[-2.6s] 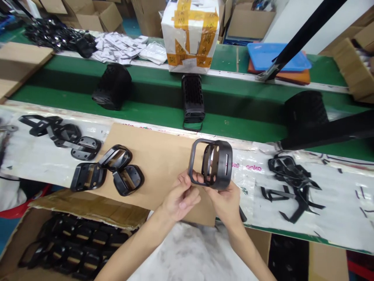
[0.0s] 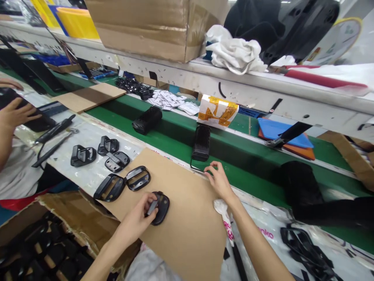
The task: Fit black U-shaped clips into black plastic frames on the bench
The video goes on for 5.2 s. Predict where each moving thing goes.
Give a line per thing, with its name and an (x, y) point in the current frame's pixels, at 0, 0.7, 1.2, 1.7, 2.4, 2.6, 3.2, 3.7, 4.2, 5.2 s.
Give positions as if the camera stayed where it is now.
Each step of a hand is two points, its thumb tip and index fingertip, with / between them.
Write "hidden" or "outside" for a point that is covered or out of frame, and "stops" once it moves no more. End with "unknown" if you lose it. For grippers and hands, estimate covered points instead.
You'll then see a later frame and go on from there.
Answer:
black plastic frame with handle: (158, 208) (190, 203) (196, 214) (200, 229) (209, 236) (209, 237) (208, 235) (209, 238) (225, 233) (197, 185)
black U-shaped clip: (198, 169) (215, 199) (194, 221) hidden hidden hidden hidden hidden hidden hidden
left hand: (159, 206)/(156, 200) (196, 201)/(192, 202) (194, 204)/(192, 203) (200, 220)/(200, 218) (206, 216)/(203, 225) (207, 218)/(202, 228) (209, 220)/(205, 219) (208, 212)/(201, 225) (208, 226)/(206, 237) (190, 182)/(192, 178)
right hand: (206, 171)/(204, 172) (217, 221)/(215, 220) (199, 235)/(191, 228) (215, 233)/(218, 216) unknown

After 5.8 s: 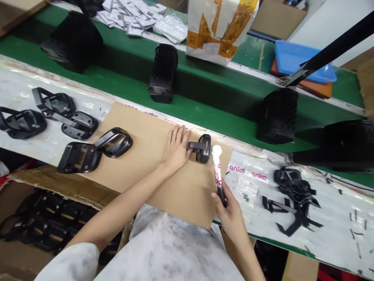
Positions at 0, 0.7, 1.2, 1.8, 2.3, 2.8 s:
black plastic frame with handle: (202, 148) (205, 149) (204, 148) (203, 163) (212, 161) (212, 159)
hammer with white-wrapped head: (219, 175) (226, 175) (221, 172) (231, 169) (231, 176) (232, 180)
left hand: (189, 147)/(190, 132) (190, 148)/(190, 132) (189, 146)/(191, 135) (203, 164)/(201, 169) (202, 164)/(202, 149) (198, 151)/(206, 138)
right hand: (214, 192)/(214, 179) (219, 189)/(224, 177) (219, 190)/(223, 175) (207, 187)/(210, 182) unknown

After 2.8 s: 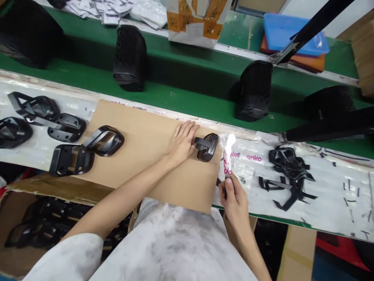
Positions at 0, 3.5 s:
black plastic frame with handle: (206, 147) (194, 140)
left hand: (192, 140)/(198, 126) (183, 137)/(181, 123)

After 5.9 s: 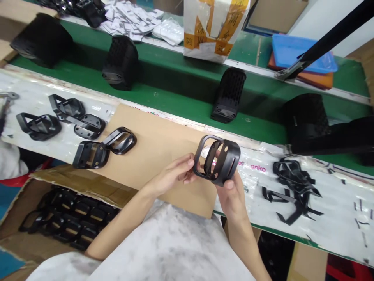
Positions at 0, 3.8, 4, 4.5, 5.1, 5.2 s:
black plastic frame with handle: (217, 160) hidden hidden hidden outside outside
black plastic frame with handle: (91, 155) hidden (183, 179) (189, 164) (192, 164) (193, 166)
black U-shaped clip: hidden (293, 169) (293, 169) (276, 163) (194, 172) (193, 174)
right hand: (227, 181)/(218, 157) (289, 170)/(294, 169) (295, 169)/(298, 174) (297, 172)/(285, 178) (198, 182)/(187, 176) (197, 183)/(187, 177)

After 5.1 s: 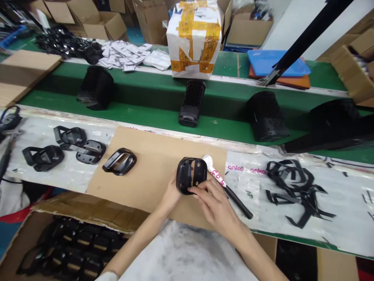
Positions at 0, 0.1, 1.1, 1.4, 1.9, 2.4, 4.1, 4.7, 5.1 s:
black plastic frame with handle: (192, 176) (193, 177) (196, 181) (196, 185) (207, 193) (206, 196) (218, 186) (188, 158) (196, 163)
right hand: (199, 194)/(188, 189) (198, 195)/(188, 190) (200, 200)/(193, 199) (200, 199)/(196, 197) (215, 194)/(212, 168) (213, 194)/(208, 171) unknown

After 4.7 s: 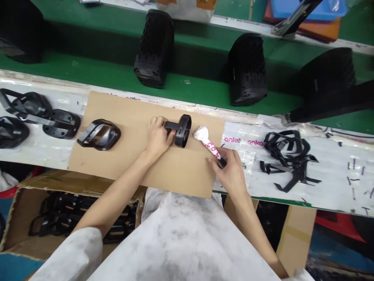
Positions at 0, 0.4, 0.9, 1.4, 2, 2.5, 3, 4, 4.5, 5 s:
black plastic frame with handle: (181, 130) (189, 135) (196, 135) (198, 135) (197, 135) (189, 137) (179, 139) (198, 136) (200, 133) (202, 135)
hammer with white-wrapped head: (214, 151) (211, 161) (209, 157) (220, 156) (217, 155) (230, 147) (221, 154) (224, 148) (210, 157) (228, 158)
left hand: (175, 130)/(172, 133) (184, 134)/(179, 116) (183, 134)/(182, 119) (184, 133)/(183, 118) (183, 130)/(182, 123) unknown
right hand: (213, 156)/(215, 148) (211, 161)/(206, 162) (208, 162)/(204, 158) (212, 162)/(209, 158) (213, 159)/(210, 157) (215, 162)/(215, 156) (198, 163)/(207, 154) (221, 154)/(212, 152) (206, 162)/(203, 160) (221, 163)/(218, 155)

